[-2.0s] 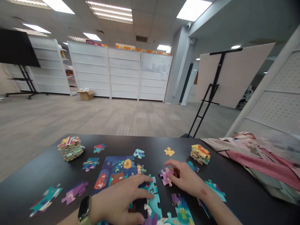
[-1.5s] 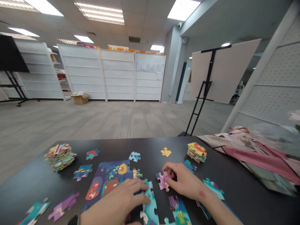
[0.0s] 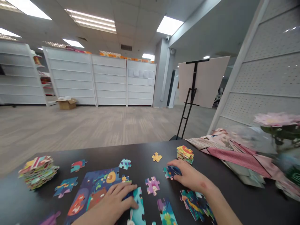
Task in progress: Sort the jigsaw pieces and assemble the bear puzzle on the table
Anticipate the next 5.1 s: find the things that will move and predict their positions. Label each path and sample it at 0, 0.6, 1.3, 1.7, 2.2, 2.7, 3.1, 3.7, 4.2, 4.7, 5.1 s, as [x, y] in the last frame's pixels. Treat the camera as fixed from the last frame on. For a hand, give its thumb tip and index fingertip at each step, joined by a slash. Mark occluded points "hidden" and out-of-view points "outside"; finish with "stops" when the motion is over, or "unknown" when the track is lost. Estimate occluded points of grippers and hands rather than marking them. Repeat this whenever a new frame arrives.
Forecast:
dark blue puzzle piece: [170, 172] [166, 173] [164, 173] [162, 169] [159, 171] [159, 171] [148, 173] [132, 175] [133, 175] [135, 177] [135, 177]
left hand: outside/[135, 208] outside/[135, 209] outside/[133, 194] [119, 184]/[122, 187] [96, 160]/[97, 165] [97, 160]/[98, 166] [105, 169]/[106, 174] [118, 216]/[130, 189] [118, 214]/[132, 185] [120, 215]/[134, 192] [122, 213]/[134, 192]
right hand: [176, 176]/[167, 166] [174, 179]/[163, 168] [167, 178]/[160, 169] [163, 169]/[161, 166] [159, 167]/[157, 165] [160, 169]/[157, 162] [143, 167]/[143, 165] [132, 175]/[127, 167] [135, 176]/[135, 174] [147, 162]/[143, 165] [158, 194]/[153, 179]

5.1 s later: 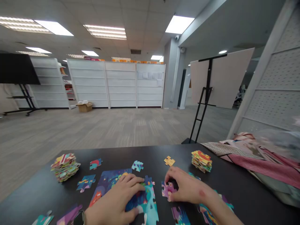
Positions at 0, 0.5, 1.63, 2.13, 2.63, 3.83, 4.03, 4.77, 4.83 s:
pink spotted puzzle piece: [168, 189] [159, 182] stops
teal and coral puzzle piece: hidden hidden [209, 223] [209, 223] outside [155, 196] [157, 198] [159, 202] [159, 202]
left hand: [137, 216]/[148, 196] [137, 217]/[149, 196] [137, 216]/[147, 196] [137, 216]/[146, 197] [136, 219]/[145, 199] [135, 216]/[145, 195] [135, 216]/[145, 195] [135, 220]/[149, 196] [137, 224]/[153, 200]
right hand: [173, 201]/[167, 185] [163, 186]/[155, 179] [208, 185]/[197, 182] unknown

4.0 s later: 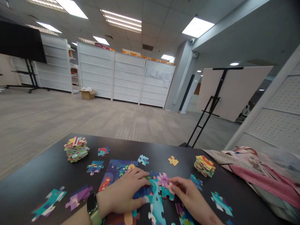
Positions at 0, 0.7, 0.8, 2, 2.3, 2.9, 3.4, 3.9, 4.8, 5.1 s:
small pink-purple puzzle piece: hidden hidden hidden hidden hidden [174, 168] [173, 176] [171, 180] [173, 178] [173, 178]
left hand: [145, 205]/[154, 188] [145, 208]/[159, 189] [146, 212]/[162, 193] [159, 203]/[162, 199] [157, 203]/[161, 199] [157, 201]/[161, 197] [158, 202]/[163, 199] [158, 200]/[163, 199] [128, 151]/[131, 152] [66, 187]/[75, 169]
right hand: [169, 183]/[166, 184] [167, 185]/[165, 190] [167, 185]/[165, 190] outside/[240, 213] [184, 173]/[182, 164] [178, 158]/[173, 161] [174, 173]/[171, 170] [173, 177]/[175, 178] [212, 198]/[208, 188] unknown

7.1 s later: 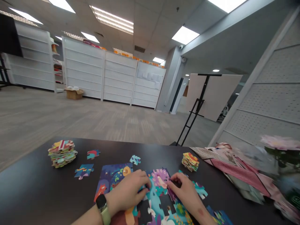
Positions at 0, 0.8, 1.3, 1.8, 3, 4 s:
blue patterned puzzle piece: [84, 171] [84, 171] [84, 171] [81, 174] [129, 170] [127, 167]
light blue and white puzzle piece: [135, 160] [135, 160] [135, 160] [135, 160] hidden [158, 164]
left hand: [145, 191]/[150, 193] [145, 214]/[150, 193] [134, 180]/[136, 169] [82, 182]/[86, 170] [129, 171]/[134, 173] [125, 169]/[127, 171]

